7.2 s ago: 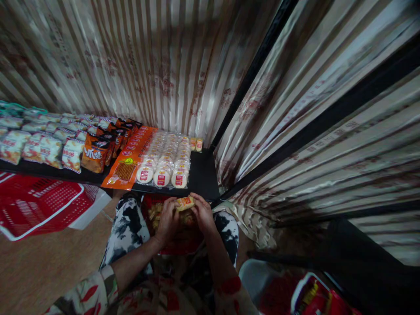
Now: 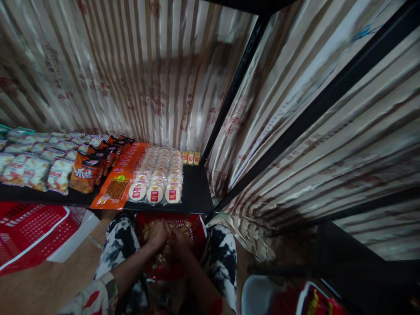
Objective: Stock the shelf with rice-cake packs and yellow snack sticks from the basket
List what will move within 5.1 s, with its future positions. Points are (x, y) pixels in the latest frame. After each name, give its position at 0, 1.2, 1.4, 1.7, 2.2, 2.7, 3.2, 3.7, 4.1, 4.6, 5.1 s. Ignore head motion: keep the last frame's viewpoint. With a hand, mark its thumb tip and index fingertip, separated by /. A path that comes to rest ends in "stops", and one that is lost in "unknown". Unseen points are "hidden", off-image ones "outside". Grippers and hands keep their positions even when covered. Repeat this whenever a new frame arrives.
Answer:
small yellow snack pack: hidden (191, 201) (195, 193) (196, 185) (200, 173) (204, 170) (203, 169) (202, 165) (202, 161) stops

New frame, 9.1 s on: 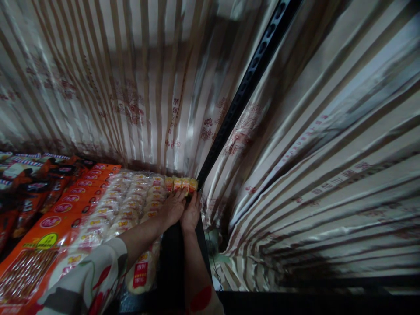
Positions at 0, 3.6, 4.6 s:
small yellow snack pack: (193, 186) (192, 196) (192, 188)
left hand: (183, 204)/(185, 201) outside (158, 290)/(173, 276)

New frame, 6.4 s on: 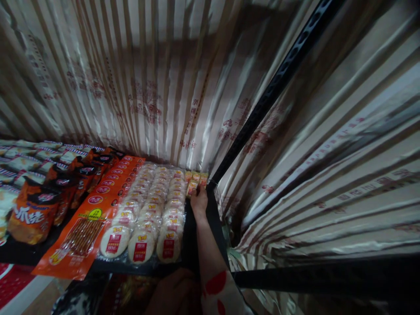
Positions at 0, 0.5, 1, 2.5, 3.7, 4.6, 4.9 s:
small yellow snack pack: (192, 187) (193, 187) (214, 187) (213, 190) (211, 184) stops
left hand: (191, 294)/(200, 292) (184, 271)/(197, 270) (201, 194)/(200, 187) (202, 195)/(205, 189) stops
right hand: (195, 190)/(197, 184) (192, 195)/(197, 187) (209, 195)/(215, 189) (206, 195)/(213, 194) (208, 193)/(208, 190) (208, 196)/(206, 187) (208, 197)/(207, 187)

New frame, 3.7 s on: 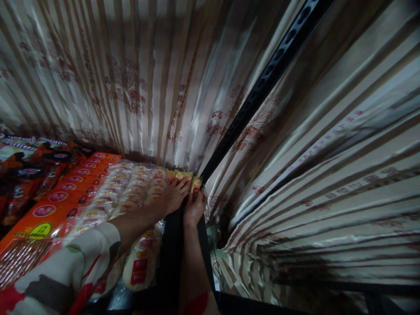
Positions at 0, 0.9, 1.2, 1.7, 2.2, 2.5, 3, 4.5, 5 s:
small yellow snack pack: (196, 185) (195, 182) (195, 181) (197, 180) (197, 180) (197, 181) (196, 180) (200, 182) (197, 198)
left hand: (184, 197)/(191, 190) (185, 196)/(190, 190) (185, 196)/(189, 190) (187, 195)/(191, 189) (188, 194)/(193, 188) (189, 195)/(192, 189) (189, 194)/(193, 188) (190, 201)/(198, 193) (191, 313)/(203, 285)
right hand: (194, 194)/(193, 190) (193, 198)/(192, 187) (193, 199)/(192, 187) (192, 197)/(191, 187) (192, 195)/(192, 186) (192, 196)/(193, 186) (193, 197)/(193, 187) (194, 198)/(197, 186) (183, 292)/(178, 256)

